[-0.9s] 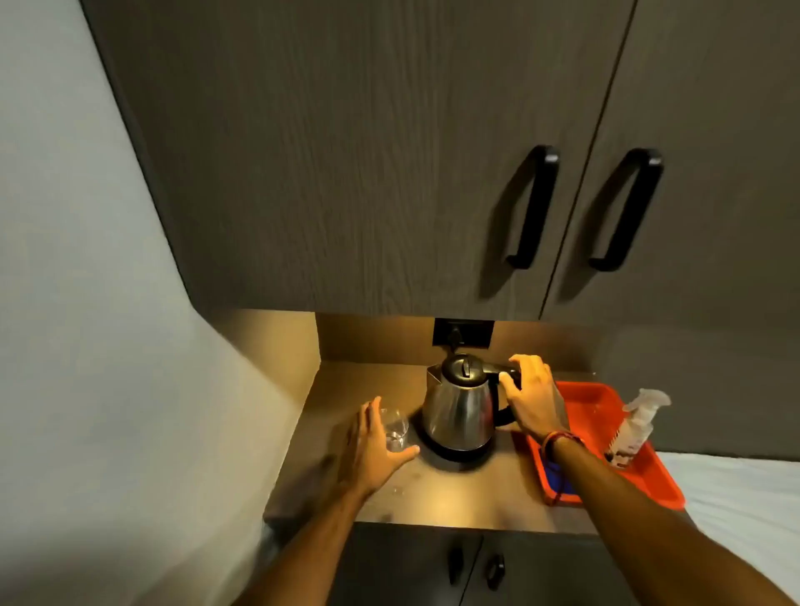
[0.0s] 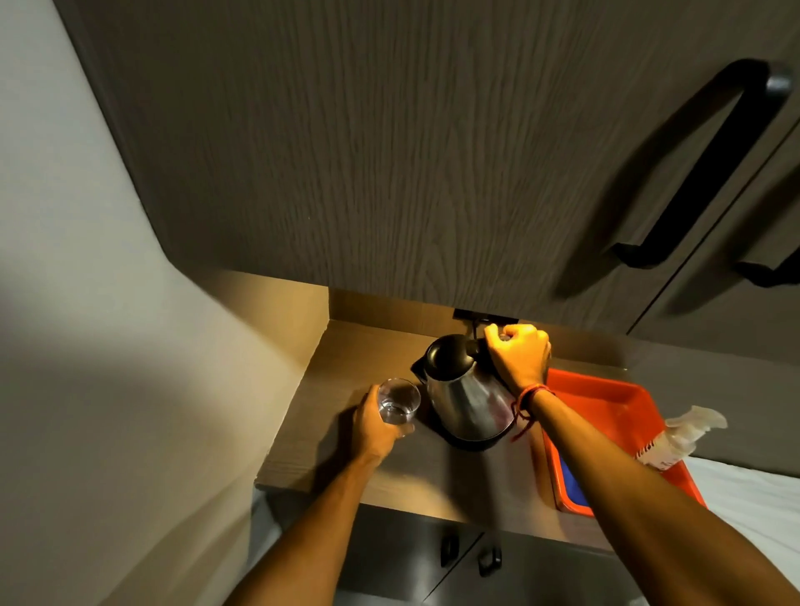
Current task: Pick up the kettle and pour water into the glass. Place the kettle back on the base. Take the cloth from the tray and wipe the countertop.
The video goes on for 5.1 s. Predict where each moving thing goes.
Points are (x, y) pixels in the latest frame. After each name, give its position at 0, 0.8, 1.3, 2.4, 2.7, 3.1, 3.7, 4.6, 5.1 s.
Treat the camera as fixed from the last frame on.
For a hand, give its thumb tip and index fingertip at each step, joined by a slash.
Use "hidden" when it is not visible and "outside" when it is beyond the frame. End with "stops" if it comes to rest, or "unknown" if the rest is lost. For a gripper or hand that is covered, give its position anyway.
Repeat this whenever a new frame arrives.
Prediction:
stainless steel electric kettle: (466, 392) (429, 383) (428, 382) (478, 388) stops
clear drinking glass: (399, 404) (371, 406) (373, 402) (394, 403) (394, 410) (394, 410) (394, 410) (394, 410) (390, 404)
folded blue cloth: (574, 485) (574, 485) (574, 485) (574, 485) (574, 485) (574, 485) (596, 482) (403, 471) (411, 470)
left hand: (414, 432)/(391, 394) (385, 432)/(366, 389) (384, 429)/(367, 389) (413, 434)/(387, 395) (427, 421)/(382, 376) (574, 463)/(573, 451) (588, 476)/(582, 471) (392, 447)/(375, 449) (408, 427)/(379, 394)
right hand: (490, 329)/(506, 357) (397, 337)/(419, 354) (397, 332)/(418, 352) (538, 349)/(545, 373) (534, 355)/(536, 381) (587, 442)/(583, 444) (599, 472)/(597, 470) (420, 464)/(429, 437) (399, 498)/(406, 457)

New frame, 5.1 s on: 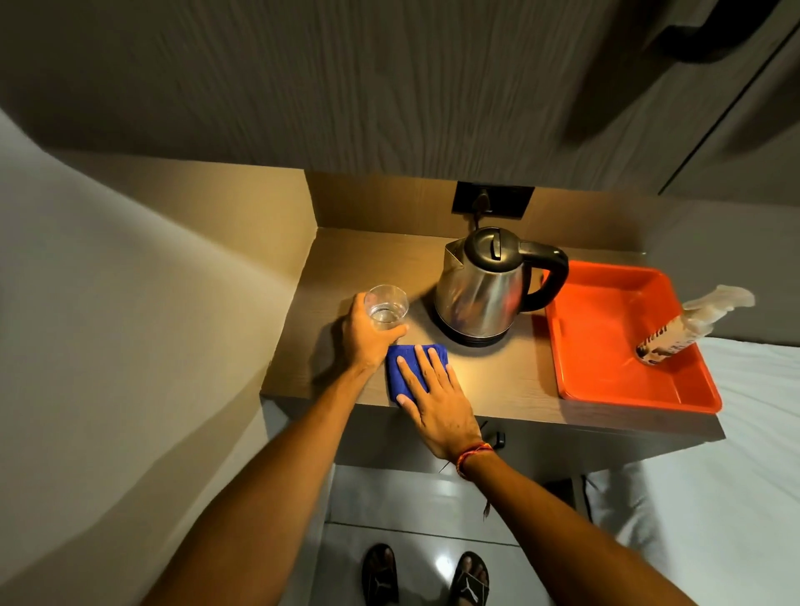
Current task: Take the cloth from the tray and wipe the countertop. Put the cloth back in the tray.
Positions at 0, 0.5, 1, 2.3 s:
clear drinking glass: (386, 309) (311, 299) (343, 299) (406, 324)
folded blue cloth: (414, 370) (396, 308) (377, 358) (486, 348)
left hand: (407, 330)/(374, 299) (341, 316)/(297, 283) (368, 316)/(329, 285) (497, 344)/(487, 347)
right hand: (400, 396)/(407, 358) (380, 321)/(388, 293) (370, 386)/(373, 349) (509, 345)/(504, 342)

